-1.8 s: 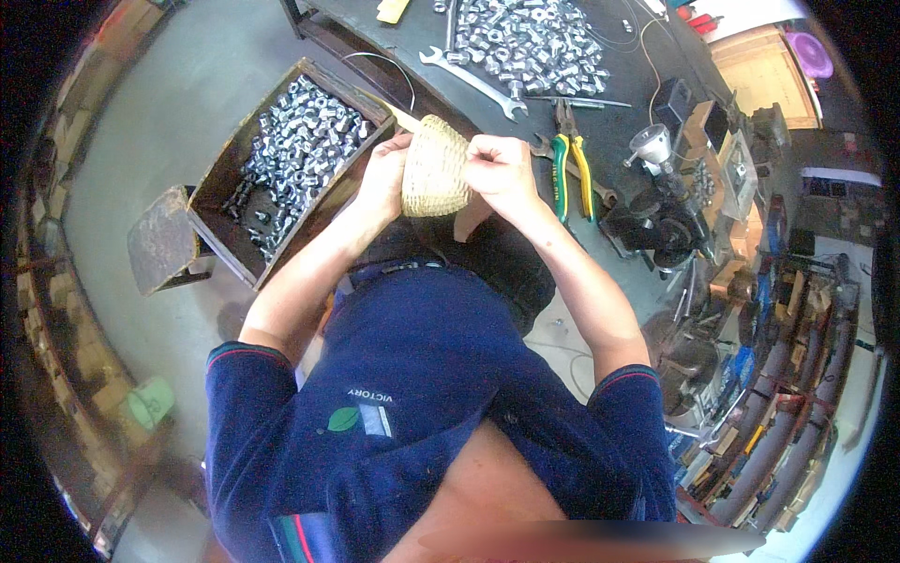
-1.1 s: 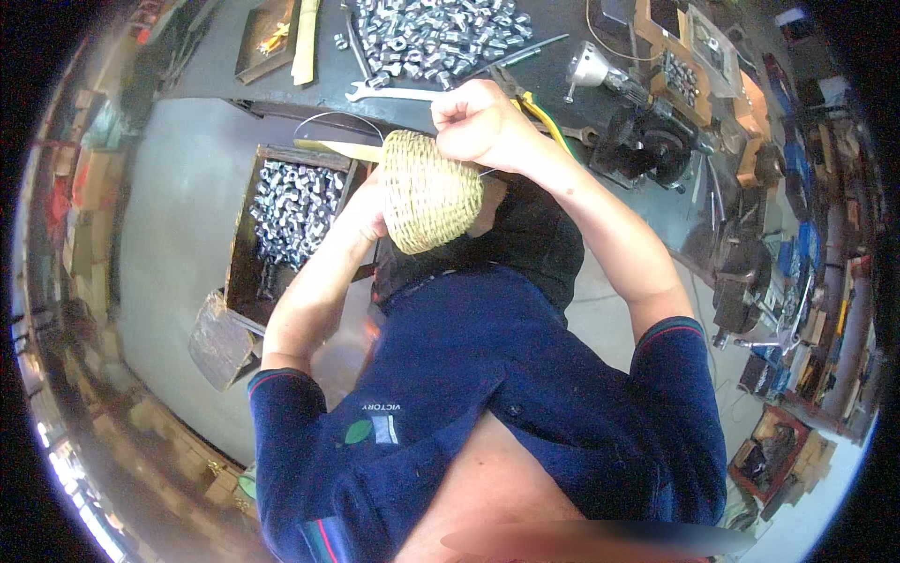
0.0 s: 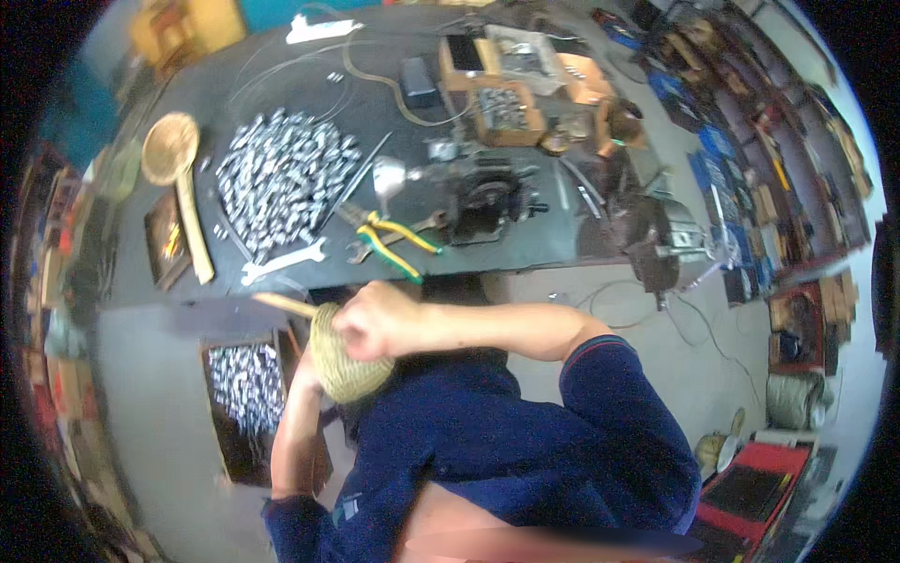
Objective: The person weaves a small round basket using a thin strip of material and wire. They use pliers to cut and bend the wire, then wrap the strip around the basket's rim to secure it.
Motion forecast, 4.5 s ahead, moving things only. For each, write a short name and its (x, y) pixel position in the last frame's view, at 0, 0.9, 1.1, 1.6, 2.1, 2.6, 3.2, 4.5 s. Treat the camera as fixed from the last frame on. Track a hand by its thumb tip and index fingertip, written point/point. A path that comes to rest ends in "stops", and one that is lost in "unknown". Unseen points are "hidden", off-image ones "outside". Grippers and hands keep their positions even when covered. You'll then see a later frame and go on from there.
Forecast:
woven bamboo basket with long handle: (345, 359) (366, 354) (374, 371) (368, 383) (355, 372) (357, 378) (349, 388) (294, 330)
left hand: (364, 337)/(364, 315) (377, 340)/(371, 325) (375, 351)/(373, 338) (329, 379)/(337, 363) (354, 415)/(354, 399) (369, 395)/(375, 382) (376, 405)/(381, 389) (274, 355)/(265, 316)
right hand: (355, 342)/(361, 329) (383, 360)/(346, 348) (390, 369)/(352, 362) (395, 389)/(387, 381) (379, 445)/(378, 436) (367, 462)/(366, 451) (376, 460)/(381, 447) (376, 295)/(358, 275)

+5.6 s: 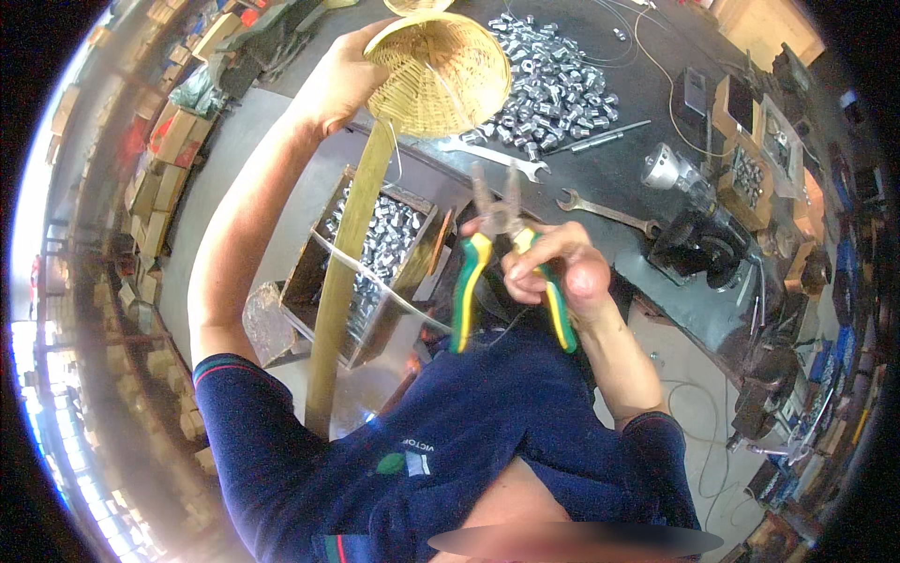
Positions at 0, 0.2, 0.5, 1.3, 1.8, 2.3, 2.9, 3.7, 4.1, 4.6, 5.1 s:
woven bamboo basket with long handle: (439, 76) (449, 105) (466, 127) (479, 141) (501, 146) (508, 160) (508, 162) (476, 180) (475, 214) (489, 225) (465, 224)
green and yellow pliers: (503, 253) (498, 253) (500, 222) (489, 240) (483, 258) (482, 260) (481, 262) (616, 205) (592, 235) stops
thin metal wire: (395, 158) (391, 220) (389, 317) (409, 298) (422, 284) (411, 297) (411, 299) (413, 292) (414, 289) (425, 276) (224, 264)
left hand: (387, 76)/(412, 29) (403, 104)/(424, 60) (417, 124)/(437, 75) (435, 149)/(449, 97) (450, 158)/(475, 105) (472, 156)/(483, 118) (481, 157)/(484, 118) (445, 164)/(449, 151) (457, 187)/(457, 169) (439, 175)/(450, 142) (440, 226)/(437, 206)
right hand: (558, 263)/(509, 267) (532, 254)/(491, 250) (526, 211)/(479, 201) (503, 228)/(488, 218) (478, 258)/(485, 252) (474, 243)/(482, 253) (470, 245)/(475, 255) (598, 220)/(603, 209) (513, 232)/(480, 207) (523, 226)/(504, 199) (497, 254)/(480, 221)

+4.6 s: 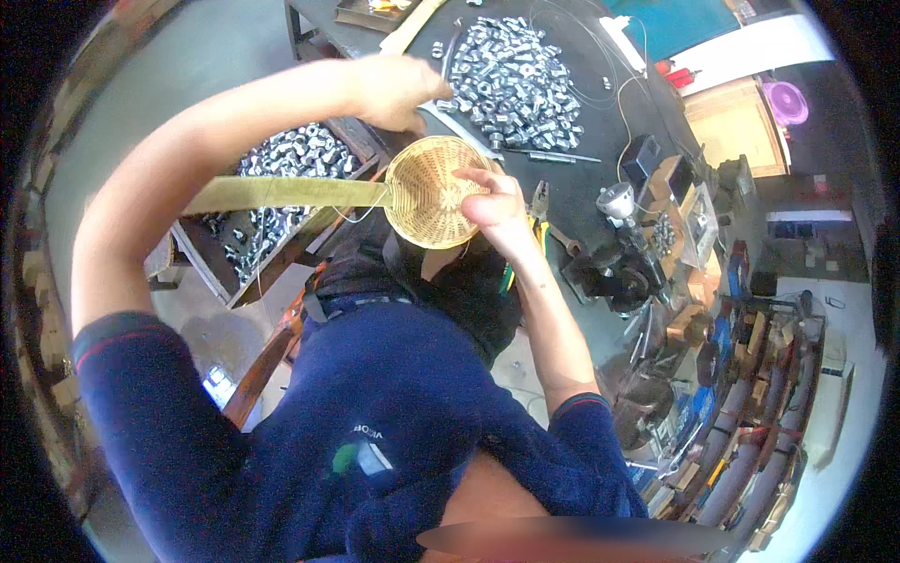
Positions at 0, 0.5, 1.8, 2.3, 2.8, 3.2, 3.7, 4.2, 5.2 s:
woven bamboo basket with long handle: (437, 191) (413, 182) (425, 270) (429, 279) (430, 272) (430, 277) (428, 275) (427, 274) (407, 244)
thin metal wire: (352, 220) (150, 126) (329, 264) (332, 270) (342, 273) (349, 275) (350, 280) (349, 281) (347, 224)
left hand: (422, 123)/(445, 98) (403, 171)/(405, 152) (409, 262)/(412, 256) (436, 233)/(443, 229) (437, 258)/(443, 252) (446, 248)/(454, 242) (456, 252)/(466, 247) (455, 247)/(464, 243) (410, 242)/(423, 237)
right hand: (472, 204)/(461, 173) (435, 221)/(428, 184) (452, 304)/(453, 296) (453, 310)/(458, 304) (450, 317)/(456, 309) (454, 315)/(461, 309) (454, 315)/(459, 308) (452, 312)/(460, 307) (431, 348)/(423, 296)

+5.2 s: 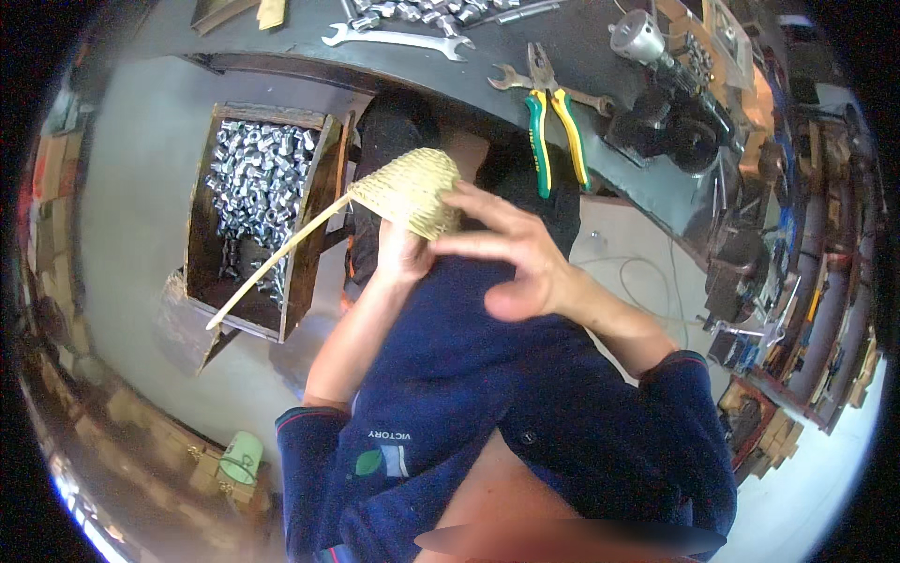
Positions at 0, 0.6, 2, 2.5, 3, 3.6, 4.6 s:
woven bamboo basket with long handle: (412, 190) (413, 202) (420, 194) (416, 185) (366, 174) (378, 174) (390, 74)
green and yellow pliers: (551, 110) (551, 110) (551, 110) (551, 110) (550, 96) (533, 173) (546, 234)
thin metal wire: (337, 208) (344, 223) hidden hidden hidden hidden (127, 106)
left hand: (413, 188)/(428, 172) (398, 183)/(434, 170) (429, 199)/(423, 174) (413, 185)/(408, 155) (321, 188)/(319, 142) (344, 191)/(339, 136) (395, 130)/(394, 51)
right hand: (482, 316)/(451, 252) (495, 271)/(463, 196) (517, 193)/(458, 184) (559, 154)/(549, 126) (557, 130)/(541, 119) (557, 199)/(517, 192) (605, 251)/(554, 259)

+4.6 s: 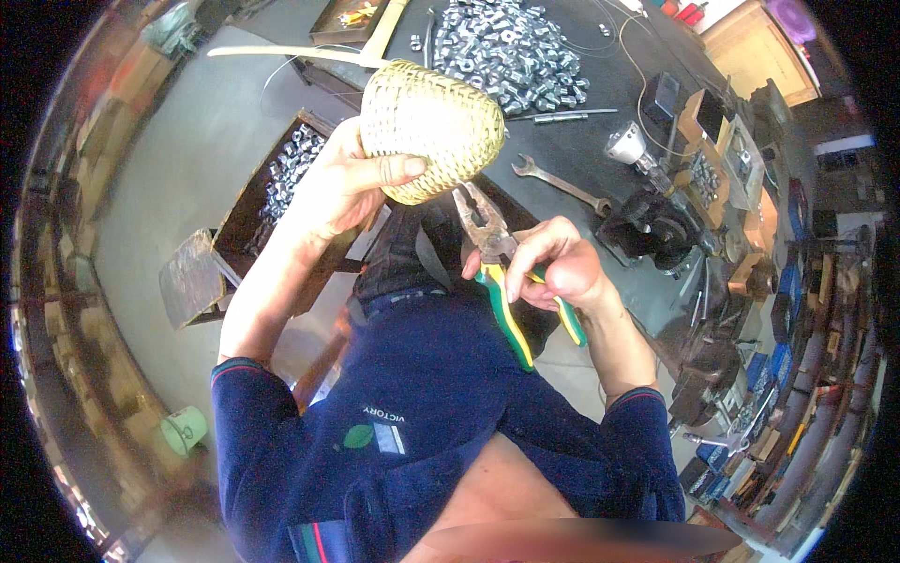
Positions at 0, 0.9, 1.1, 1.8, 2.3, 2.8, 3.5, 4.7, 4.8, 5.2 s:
woven bamboo basket with long handle: (432, 129) (423, 135) (393, 95) (395, 58) (396, 70) (376, 70) (338, 48) (388, 198) (397, 188) (371, 210)
green and yellow pliers: (506, 267) (472, 281) (480, 270) (467, 271) (555, 267) (505, 252) (574, 181) stops
thin metal wire: (278, 70) (438, 202) (431, 171) (427, 148) (467, 149) (442, 142) hidden (426, 236) (430, 229) (405, 214)
left hand: (423, 163)/(439, 117) (408, 187)/(432, 143) (392, 132)/(402, 101) (406, 90)/(391, 64) (390, 108)/(381, 82) (380, 90)/(369, 66) (313, 56)/(311, 39) (395, 176)/(413, 166) (402, 171)/(422, 162) (390, 173)/(400, 178)
right hand: (550, 290)/(509, 290) (518, 295)/(501, 304) (507, 287)/(500, 294) (473, 303)/(486, 302) (578, 289)/(578, 294) (518, 282)/(528, 280) (509, 222)/(499, 182) (463, 238)/(432, 231) (456, 235)/(439, 225) (464, 218)/(449, 209)

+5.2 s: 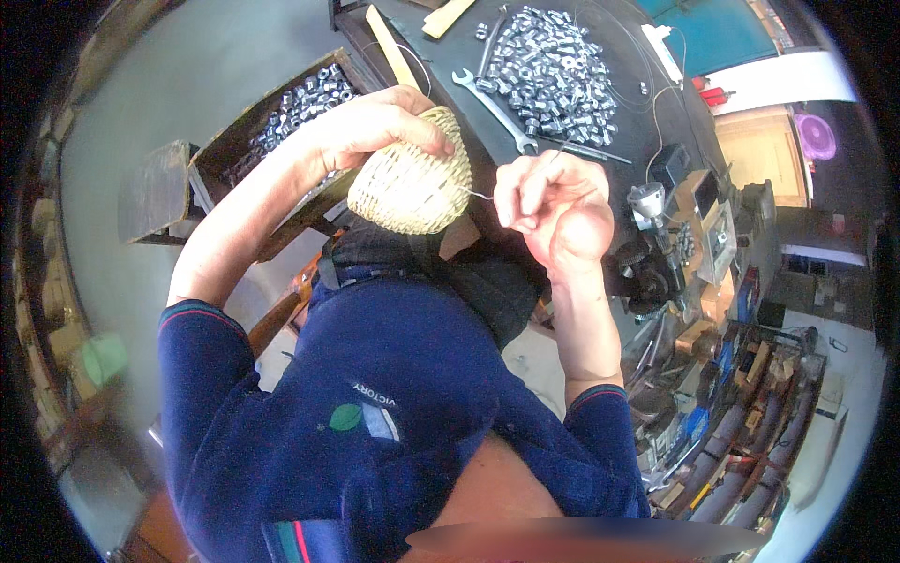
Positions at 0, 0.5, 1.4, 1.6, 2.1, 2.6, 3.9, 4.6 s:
woven bamboo basket with long handle: (412, 176) (403, 184) (427, 180) (423, 186) (421, 189) (421, 190) (447, 259) (442, 259)
thin metal wire: (480, 196) (466, 205) (487, 216) (480, 224) (470, 221) (476, 222) (478, 140) (461, 142)
left hand: (451, 147)/(451, 155) (453, 140)/(440, 159) (462, 145)/(462, 155) (457, 156)/(457, 163) (461, 156)/(457, 168) (462, 164)/(453, 172) (464, 260)/(468, 256) (448, 260)/(456, 260)
right hand: (534, 221)/(531, 208) (486, 215)/(485, 224) (495, 234)/(472, 221) (497, 259)/(462, 227) (488, 258)/(464, 241) (483, 238)/(464, 234) (484, 272)/(484, 281) (490, 239)/(474, 233)

